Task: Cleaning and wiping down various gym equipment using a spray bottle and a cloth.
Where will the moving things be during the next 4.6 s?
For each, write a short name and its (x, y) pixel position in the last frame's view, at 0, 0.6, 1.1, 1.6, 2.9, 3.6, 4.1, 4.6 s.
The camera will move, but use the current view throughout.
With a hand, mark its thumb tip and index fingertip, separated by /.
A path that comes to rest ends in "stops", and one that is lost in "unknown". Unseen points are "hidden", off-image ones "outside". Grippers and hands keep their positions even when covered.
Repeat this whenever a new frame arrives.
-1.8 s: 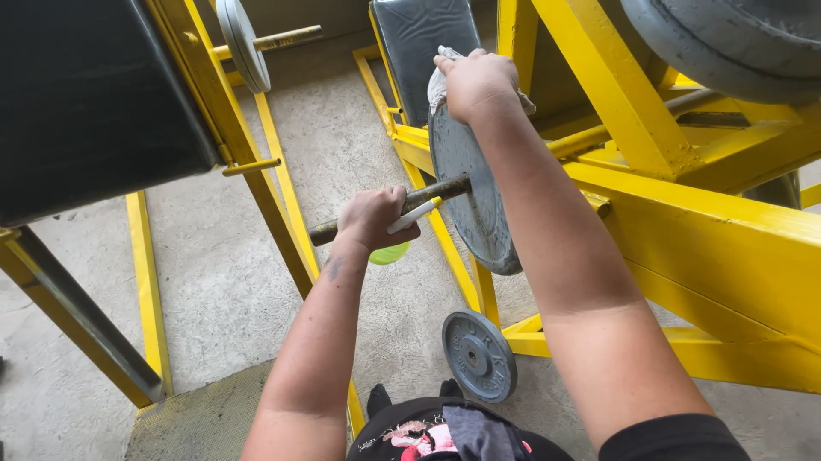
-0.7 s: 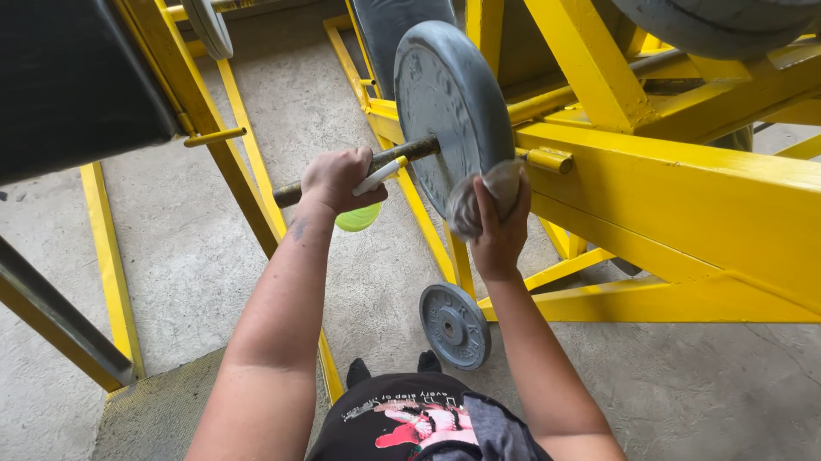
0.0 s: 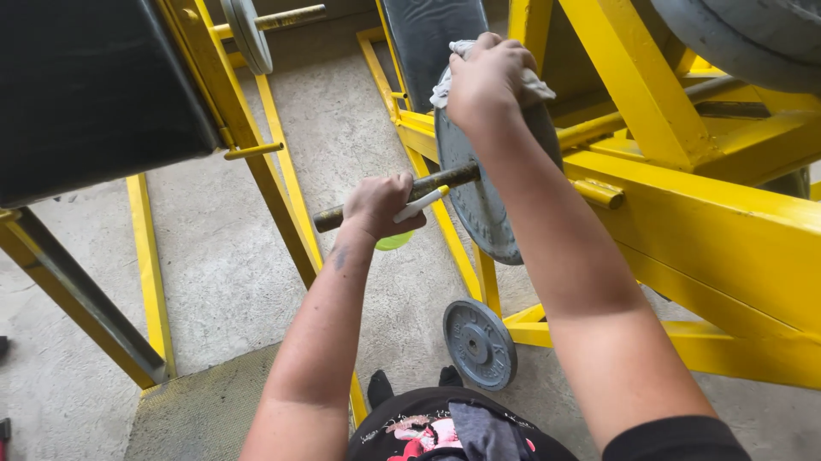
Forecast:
dirty white cloth: (485, 74) (482, 58) (522, 118) (527, 221) (474, 63) (506, 145) (547, 245) (715, 235)
left hand: (425, 218)/(398, 193) (426, 217)/(397, 193) (423, 218)/(399, 195) (421, 212)/(393, 194) (410, 215)/(389, 196) (403, 217)/(377, 198) (408, 212)/(382, 185) (409, 218)/(392, 176)
right hand: (465, 98)/(461, 56) (449, 97)/(453, 65) (507, 132)/(517, 77) (502, 230)/(541, 206) (447, 96)/(444, 70) (503, 154)/(511, 117) (524, 261)/(590, 226) (685, 258)/(715, 235)

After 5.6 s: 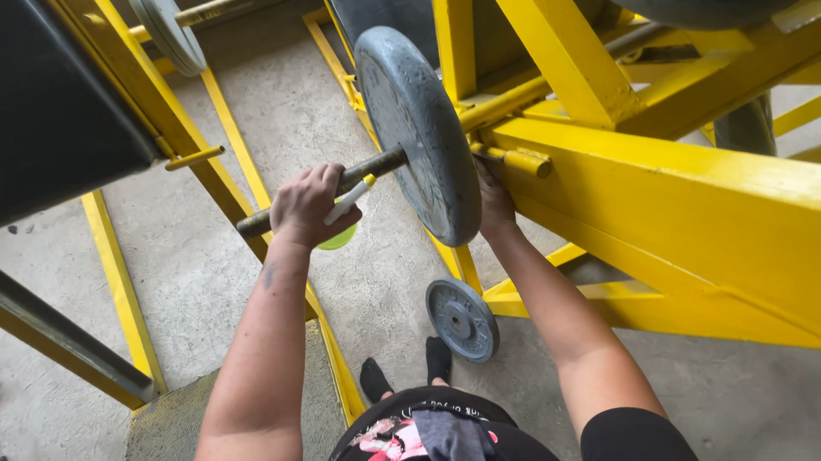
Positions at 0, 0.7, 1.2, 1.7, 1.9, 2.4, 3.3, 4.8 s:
green spray bottle with white trigger head: (340, 222) (337, 219) (342, 225) (340, 206) (334, 215) (340, 213) (403, 353) outside
dirty white cloth: hidden (641, 141) (536, 121) (489, 112) (480, 105) (474, 89) (452, 326) outside
left hand: (359, 209)/(339, 175) (354, 202)/(329, 174) (359, 209)/(335, 182) (359, 204)/(330, 181) (354, 200)/(331, 180) (361, 200)/(336, 179) (420, 338)/(426, 296) outside
right hand: (466, 184)/(458, 157) (631, 174)/(629, 149) (527, 132)/(531, 134) (500, 129)/(500, 124) (494, 122)/(474, 114) (477, 107)/(469, 96) (478, 329)/(457, 312) outside

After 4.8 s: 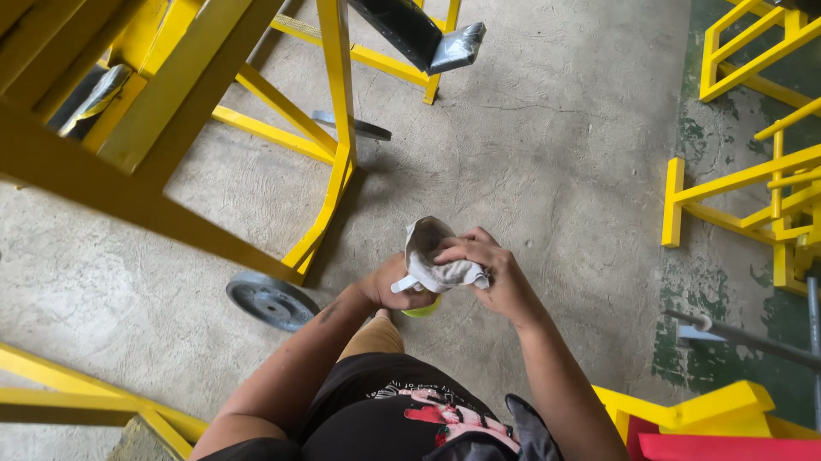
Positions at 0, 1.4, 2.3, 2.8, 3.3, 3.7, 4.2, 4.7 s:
green spray bottle with white trigger head: (416, 292) (282, 4) outside outside outside outside outside outside
dirty white cloth: (439, 259) outside outside outside outside outside outside outside
left hand: (432, 300)/(444, 280) outside outside outside outside outside outside outside
right hand: (452, 279)/(442, 259) outside outside outside outside outside outside outside

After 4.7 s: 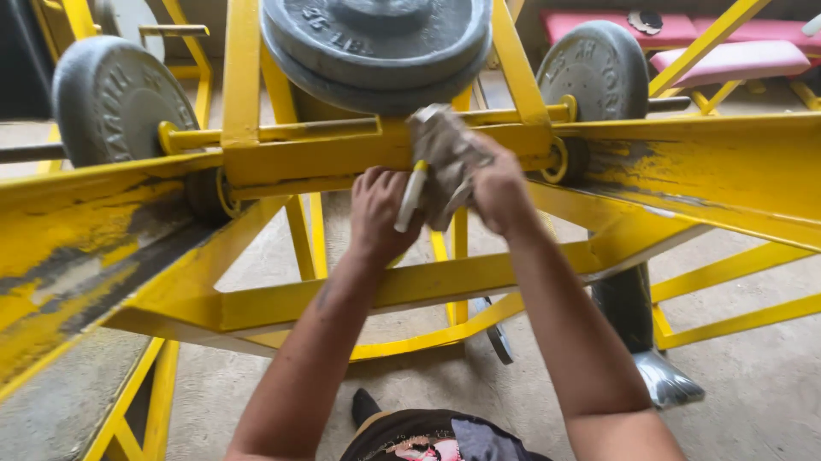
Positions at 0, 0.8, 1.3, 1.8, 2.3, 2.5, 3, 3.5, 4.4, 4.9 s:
green spray bottle with white trigger head: (407, 215) (365, 220) (363, 217) (350, 208) (346, 208) (344, 210) (399, 267) (495, 410) outside outside
dirty white cloth: (446, 160) (346, 47) (405, 26) outside (293, 30) (348, 47) (452, 215) (541, 338) outside outside
left hand: (415, 207)/(413, 177) (367, 196)/(356, 163) (364, 193)/(353, 158) (351, 189)/(338, 155) (350, 189)/(338, 159) (348, 193)/(340, 157) (417, 254)/(419, 209) (497, 410)/(503, 382) outside outside
right hand: (468, 153)/(450, 135) (355, 62)/(328, 31) (417, 48)/(396, 43) (263, 8)/outside (312, 48)/(283, 39) (377, 72)/(342, 56) (460, 262)/(468, 232) (541, 400)/(535, 373) outside outside

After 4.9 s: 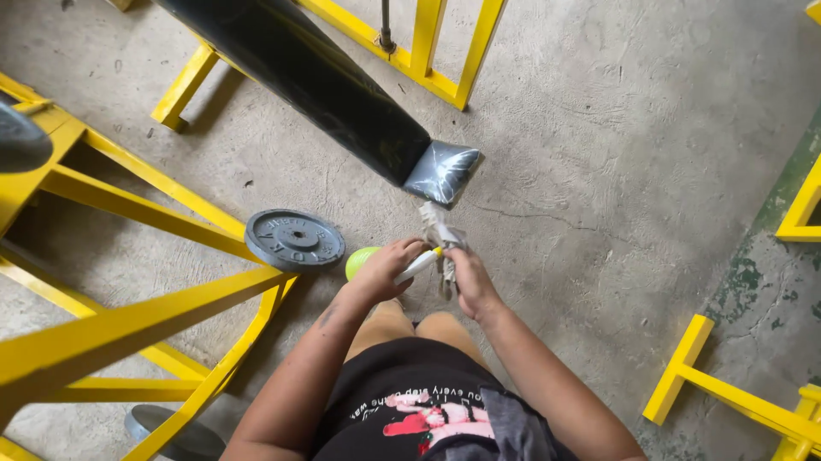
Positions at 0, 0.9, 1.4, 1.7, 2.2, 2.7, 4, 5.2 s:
green spray bottle with white trigger head: (389, 266) (378, 274) (377, 266) (379, 268) (378, 266) (383, 271) (366, 254) (355, 252)
dirty white cloth: (443, 243) (472, 199) (433, 233) (431, 205) (432, 242) (444, 240) (454, 214) (381, 199)
left hand: (412, 282)/(427, 251) (388, 279)/(394, 256) (388, 270)/(392, 248) (391, 272)/(395, 249) (390, 271)/(395, 248) (401, 276)/(407, 259) (378, 258)/(378, 233) (366, 252)/(361, 230)
right hand: (451, 252)/(439, 248) (467, 210)/(472, 194) (446, 244)/(427, 234) (425, 215)/(420, 201) (447, 255)/(432, 249) (456, 239)/(450, 236) (454, 206)/(451, 206) (392, 219)/(376, 203)

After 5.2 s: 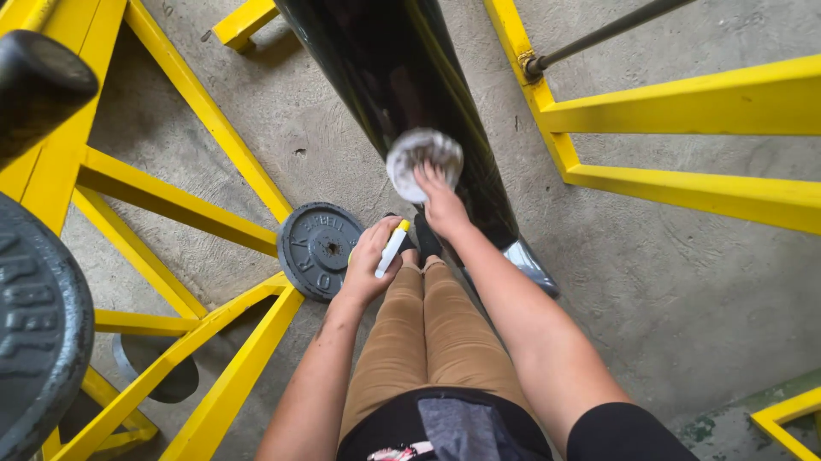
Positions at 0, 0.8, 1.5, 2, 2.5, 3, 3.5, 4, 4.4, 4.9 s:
green spray bottle with white trigger head: (380, 252) (387, 283) (379, 277) (378, 291) (377, 273) (397, 261) (417, 274) (423, 271) (423, 285) (428, 277)
dirty white cloth: (425, 164) (490, 249) (449, 143) (485, 161) (497, 193) (440, 189) (354, 47) (426, 199) (386, 57) (456, 231)
left hand: (397, 257)/(399, 220) (405, 300)/(421, 271) (389, 277)/(396, 245) (390, 298)/(392, 267) (389, 274)/(387, 241) (403, 257)/(391, 228) (417, 267)/(403, 242) (426, 265)/(410, 240) (429, 281)/(418, 255) (433, 270)/(423, 246)
right hand: (432, 199)/(416, 167) (492, 249)/(489, 242) (452, 194)/(440, 147) (461, 196)/(480, 159) (486, 216)/(494, 195) (460, 156)/(447, 158) (365, 69)/(338, 35) (451, 204)/(423, 203) (424, 42)/(385, 27) (473, 259)/(452, 250)

